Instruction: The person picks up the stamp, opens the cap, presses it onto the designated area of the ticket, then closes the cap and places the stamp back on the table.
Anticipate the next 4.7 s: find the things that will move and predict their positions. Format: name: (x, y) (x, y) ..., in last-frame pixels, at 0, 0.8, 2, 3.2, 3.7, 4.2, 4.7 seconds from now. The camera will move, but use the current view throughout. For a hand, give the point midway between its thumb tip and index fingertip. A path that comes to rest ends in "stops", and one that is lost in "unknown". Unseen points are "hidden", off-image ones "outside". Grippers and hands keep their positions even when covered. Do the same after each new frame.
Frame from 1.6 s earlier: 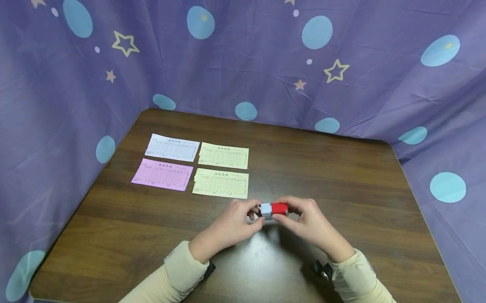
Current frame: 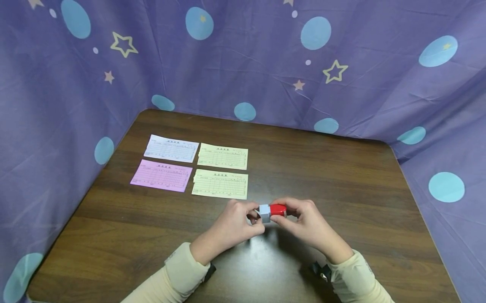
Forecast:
left hand: (254, 221) (256, 215) (254, 217) (255, 216) stops

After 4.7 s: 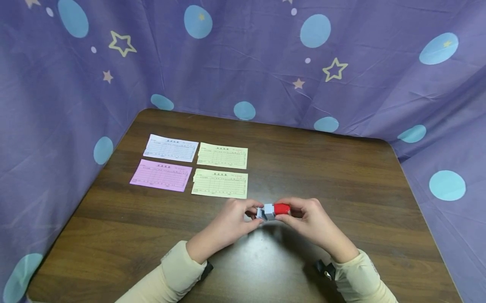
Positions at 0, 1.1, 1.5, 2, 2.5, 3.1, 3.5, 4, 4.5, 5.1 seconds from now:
red stamp with grey base: (277, 210) (285, 207) (283, 206) (284, 206) (282, 208) (284, 205) stops
small pale blue stamp cap: (260, 214) (268, 225) (264, 224) (265, 231) (265, 233) (265, 233) (260, 233) stops
left hand: (258, 215) (263, 226) (260, 227) (252, 231) (252, 231) (254, 228) (247, 218) (232, 209) (213, 203) (209, 209)
right hand: (269, 213) (276, 210) (275, 210) (275, 211) (275, 212) (277, 209) stops

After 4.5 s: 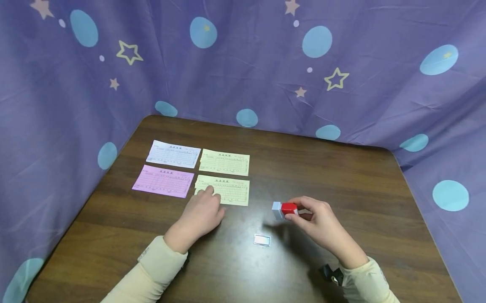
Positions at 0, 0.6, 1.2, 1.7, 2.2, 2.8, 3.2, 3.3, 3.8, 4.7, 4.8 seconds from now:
yellow paper ticket: (222, 190) (222, 189) (222, 189) (228, 194) (237, 199) (242, 202) (247, 206) (249, 207) (254, 210) stops
left hand: (214, 208) (210, 215) (209, 214) (213, 220) (221, 227) (225, 229) (231, 232) (232, 233) (237, 237) stops

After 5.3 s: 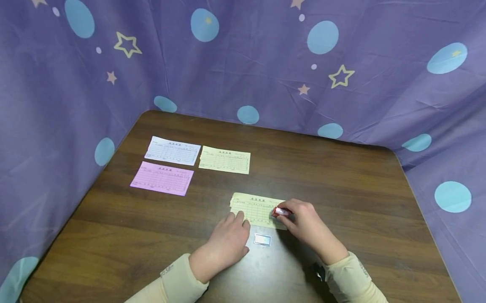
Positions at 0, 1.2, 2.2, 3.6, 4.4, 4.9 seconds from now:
red stamp with grey base: (279, 213) (278, 213) (279, 213) (300, 212) (302, 225) (304, 231)
yellow paper ticket: (259, 210) (259, 210) (259, 211) (269, 206) (280, 201) (293, 197)
left hand: (240, 240) (237, 242) (234, 239) (244, 235) (250, 230) (264, 223)
right hand: (272, 215) (272, 216) (273, 216) (297, 213) (297, 226) (298, 231)

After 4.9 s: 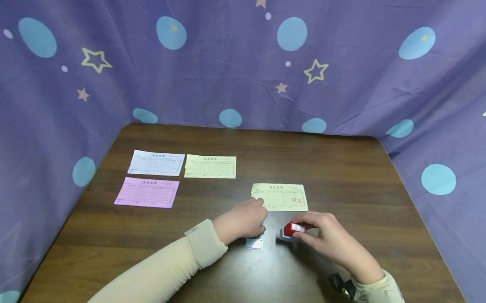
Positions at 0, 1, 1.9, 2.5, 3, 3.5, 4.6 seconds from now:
yellow paper ticket: (279, 197) (291, 192) (299, 183) (308, 179) stops
left hand: (253, 226) (263, 217) (272, 207) (280, 201) (283, 196) (288, 191) (263, 213)

